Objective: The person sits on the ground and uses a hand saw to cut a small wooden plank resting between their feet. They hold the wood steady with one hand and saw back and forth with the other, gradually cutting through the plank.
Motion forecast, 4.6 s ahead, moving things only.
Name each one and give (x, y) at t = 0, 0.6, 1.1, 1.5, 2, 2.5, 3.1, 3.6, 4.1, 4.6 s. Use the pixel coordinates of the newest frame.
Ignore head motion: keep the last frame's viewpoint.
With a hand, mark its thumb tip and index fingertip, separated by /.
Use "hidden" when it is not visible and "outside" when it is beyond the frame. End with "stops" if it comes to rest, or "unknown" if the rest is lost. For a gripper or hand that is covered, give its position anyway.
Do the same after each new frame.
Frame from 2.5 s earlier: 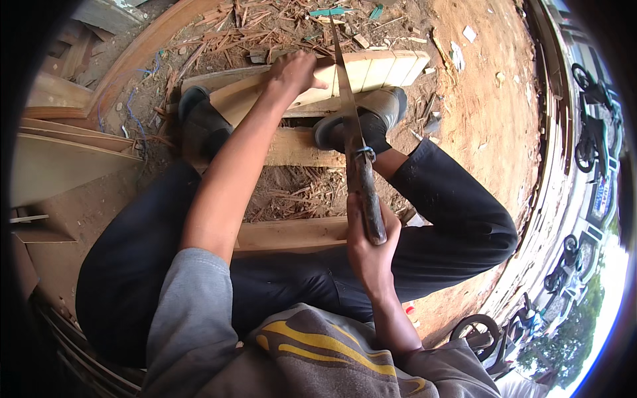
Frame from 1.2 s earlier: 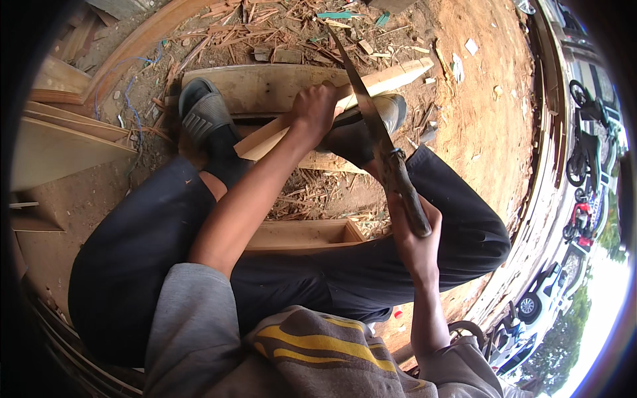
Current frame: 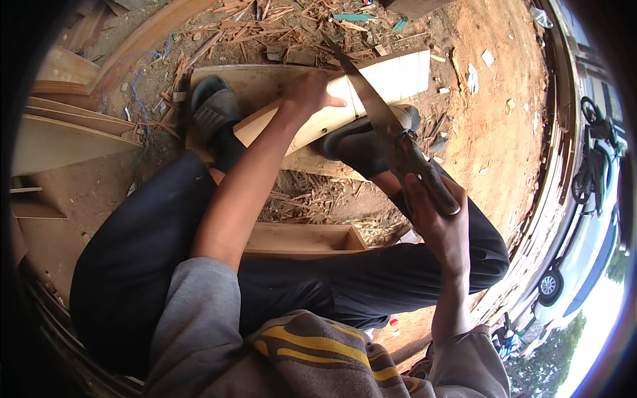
hand saw with dark handle: (392, 134) (396, 152) (395, 154) (383, 149) (392, 149) (366, 132) (369, 134) (361, 136) (368, 158) (368, 130)
pale wooden plank with saw cuts: (335, 102) (344, 104) (342, 92) (335, 92) stops
left hand: (345, 106)/(322, 87) (345, 112)/(329, 97) (336, 100)/(321, 77) (327, 100)/(310, 78) (325, 98)/(309, 76) (326, 99)/(310, 71) (335, 99)/(320, 78) stops
right hand: (410, 182)/(404, 181) (401, 204)/(394, 210) (392, 203)/(387, 210) (382, 200)/(380, 215) (393, 196)/(387, 209) (355, 183)/(351, 198) (361, 181)/(356, 198) (352, 192)/(349, 211) (360, 208)/(355, 226) (354, 175)/(353, 195)

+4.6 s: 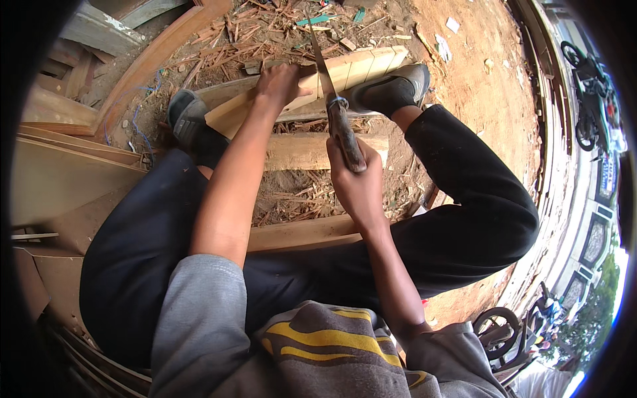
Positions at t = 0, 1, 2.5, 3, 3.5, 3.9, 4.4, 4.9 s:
hand saw with dark handle: (333, 101) (345, 134) (343, 120) (323, 78) (340, 130) (346, 141) (332, 120) (322, 72)
right hand: (332, 144)/(336, 164) (350, 183)/(351, 199) (347, 167)/(348, 182) (322, 118)/(327, 134) (343, 176)/(343, 188) (351, 187)/(349, 195) (334, 168)/(336, 183) (320, 107)/(324, 123)

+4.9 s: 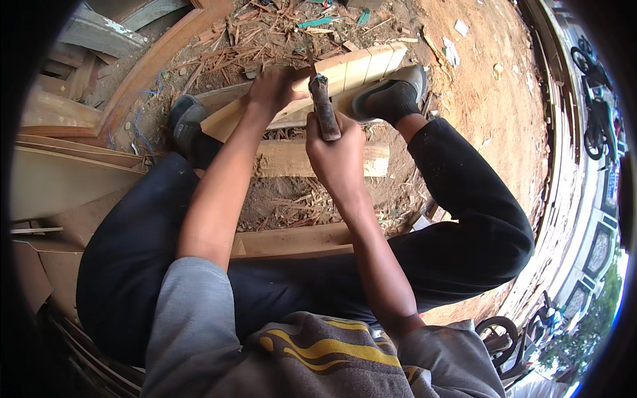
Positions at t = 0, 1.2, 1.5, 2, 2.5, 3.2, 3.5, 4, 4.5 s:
hand saw with dark handle: (317, 82) (319, 77) (320, 75) (317, 79) (333, 140) (324, 97) (370, 180) (377, 112) (345, 120)
left hand: (308, 94)/(291, 77) (305, 98)/(282, 82) (308, 94)/(287, 77) (303, 92)/(283, 76) (303, 93)/(279, 78) (305, 98)/(281, 83) (296, 96)/(276, 71) (267, 98)/(239, 90) (274, 82)/(259, 65)
right hand: (314, 119)/(318, 135) (321, 114)/(323, 134) (321, 114)/(319, 130) (319, 111)/(319, 128) (336, 186)/(333, 194) (322, 142)/(323, 157) (374, 251)/(376, 254) (383, 176)/(379, 181) (356, 170)/(355, 182)

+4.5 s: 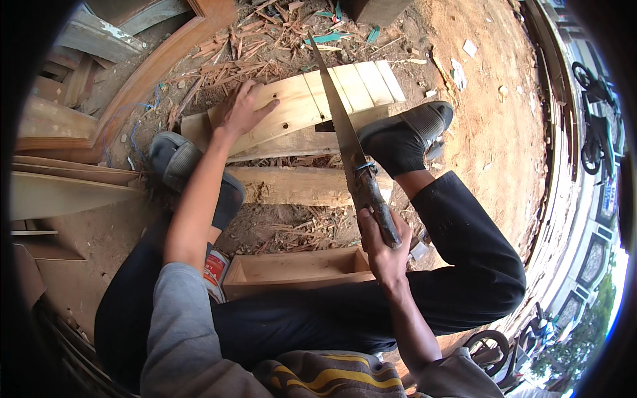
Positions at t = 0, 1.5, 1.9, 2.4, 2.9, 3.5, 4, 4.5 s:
hand saw with dark handle: (355, 159) (347, 166) (339, 173) (327, 178) stops
pale wooden plank with saw cuts: (307, 100) (330, 125) stops
left hand: (280, 105)/(264, 83) (286, 162)/(294, 100) (285, 147)/(287, 108) (296, 160)/(291, 125) (290, 161)/(284, 120) (287, 155)/(291, 119) (283, 156)/(291, 121) (290, 156)/(293, 119)
right hand: (363, 214)/(362, 224) (344, 206)/(341, 219) (339, 214)/(338, 225) (336, 220)/(336, 223) (334, 224)/(334, 230) (331, 222)/(331, 228) (327, 229)/(330, 238) (328, 229)/(330, 235)

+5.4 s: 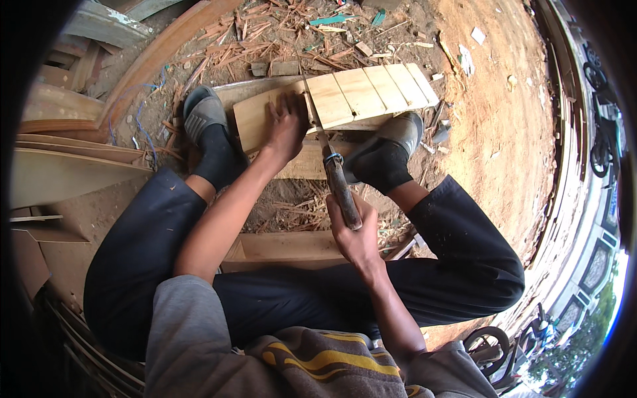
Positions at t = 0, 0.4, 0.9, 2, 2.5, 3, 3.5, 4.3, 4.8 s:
hand saw with dark handle: (327, 151) (326, 153) (331, 166) (332, 179) (335, 176) (338, 177) (340, 182) (336, 184) (347, 182)
left hand: (290, 133)/(298, 98) (290, 133)/(297, 98) (288, 130)/(296, 96) (284, 132)/(293, 107) (287, 134)/(295, 103) (288, 133)/(296, 105) (287, 136)/(297, 105) (282, 120)/(292, 94) (293, 121)/(300, 93)
right hand: (329, 202)/(332, 210) (330, 202)/(331, 209) (338, 220)/(340, 228) (339, 235)/(341, 242) (340, 232)/(342, 239) (342, 232)/(345, 239) (346, 236)/(347, 242) (345, 241)/(346, 250) (351, 236)/(352, 245)

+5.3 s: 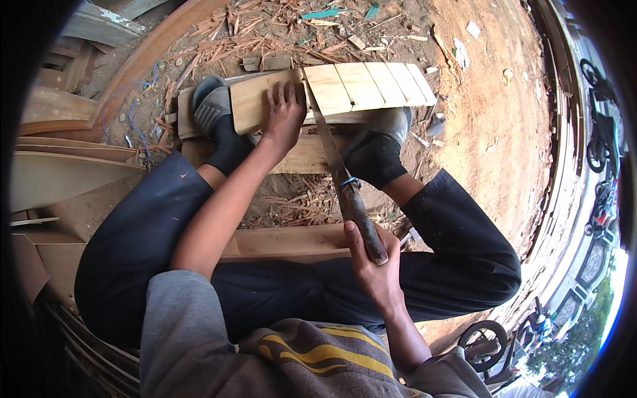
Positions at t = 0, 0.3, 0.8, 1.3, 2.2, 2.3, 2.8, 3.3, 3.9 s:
hand saw with dark handle: (341, 174) (341, 174) (339, 157) (339, 163) (338, 164) (338, 159) (339, 165) (340, 161) (337, 146)
right hand: (348, 226)/(354, 245) (348, 226)/(351, 239) (349, 209)/(350, 221) (345, 215)/(348, 227) (344, 215)/(344, 226) (344, 213)/(346, 223) (346, 222)/(346, 227) (346, 218)/(346, 222) (343, 204)/(345, 214)

